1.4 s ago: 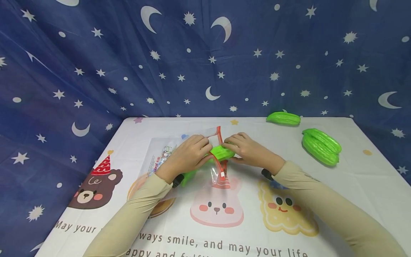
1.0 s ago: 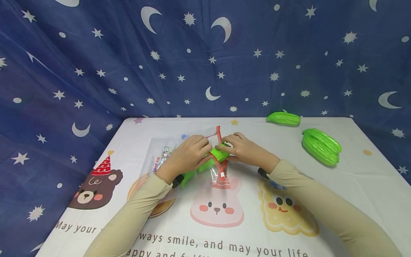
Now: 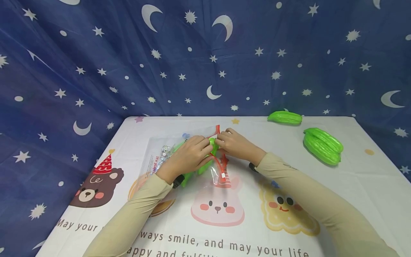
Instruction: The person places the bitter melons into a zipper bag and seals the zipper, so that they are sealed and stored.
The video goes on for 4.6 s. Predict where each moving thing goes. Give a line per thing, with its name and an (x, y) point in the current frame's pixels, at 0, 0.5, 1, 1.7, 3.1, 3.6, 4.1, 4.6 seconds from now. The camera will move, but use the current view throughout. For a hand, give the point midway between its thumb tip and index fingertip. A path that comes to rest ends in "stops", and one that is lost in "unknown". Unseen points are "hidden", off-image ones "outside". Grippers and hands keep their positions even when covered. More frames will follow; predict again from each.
right hand: (218, 146) (218, 150) (227, 146) (252, 131) (283, 116) (281, 115) (282, 115) (286, 117)

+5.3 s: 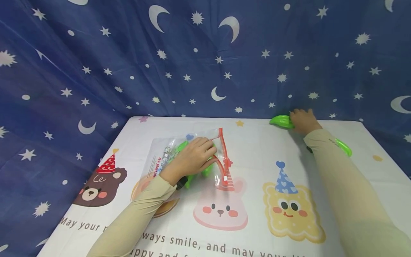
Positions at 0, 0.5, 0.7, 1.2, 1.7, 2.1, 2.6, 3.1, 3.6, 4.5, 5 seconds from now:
green bitter melon: (286, 122) (284, 125) (284, 126) (283, 125) (281, 124) (282, 124) (280, 124) (269, 133) (251, 146) (228, 168) (225, 161)
right hand: (292, 122) (289, 125) (288, 126) (288, 125) (287, 125) (287, 124) (286, 125) (275, 133) (256, 146) (232, 167) (230, 162)

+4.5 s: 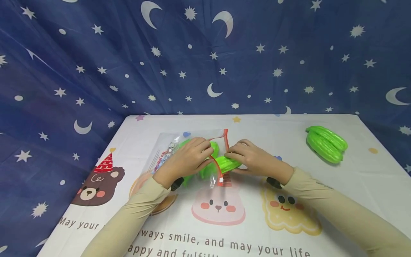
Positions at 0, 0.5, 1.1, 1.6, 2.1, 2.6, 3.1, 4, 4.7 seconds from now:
green bitter melon: (224, 164) (221, 158) (217, 156) (214, 158) (208, 162) hidden hidden hidden hidden
right hand: (228, 163) (226, 158) (226, 153) (222, 155) (223, 158) (226, 160) (241, 152) (295, 136) (326, 143)

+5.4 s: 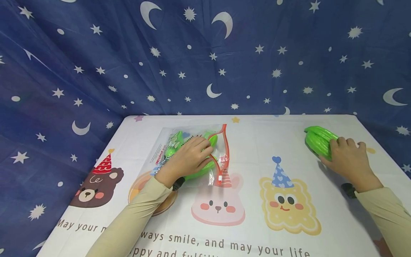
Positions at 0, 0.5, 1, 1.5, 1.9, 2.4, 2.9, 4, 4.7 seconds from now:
green bitter melon: (322, 147) (321, 147) (319, 148) (318, 149) (318, 147) (321, 144) (315, 132) (257, 143) (234, 158)
right hand: (327, 152) (328, 153) (327, 152) (328, 153) (331, 151) (334, 145) (328, 134) (270, 139) (242, 152)

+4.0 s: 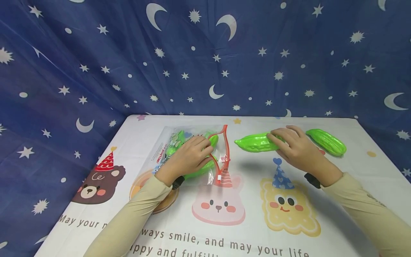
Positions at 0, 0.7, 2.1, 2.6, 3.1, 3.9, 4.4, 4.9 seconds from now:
green bitter melon: (259, 143) (237, 158) (219, 155) (216, 156) (211, 159) hidden hidden hidden
right hand: (271, 140) (243, 152) (226, 151) (223, 151) (220, 154) (232, 150) (266, 138) (302, 126)

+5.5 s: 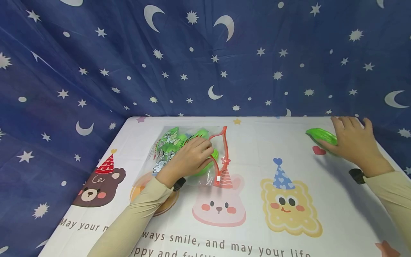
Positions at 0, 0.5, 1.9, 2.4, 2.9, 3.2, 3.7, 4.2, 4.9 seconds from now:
green bitter melon: (324, 138) (327, 139) (325, 140) (323, 138) (318, 136) (314, 135) (299, 133) (276, 136) (248, 151)
right hand: (326, 131) (333, 139) (335, 146) (333, 143) (329, 139) (324, 137) (309, 135) (287, 137) (256, 151)

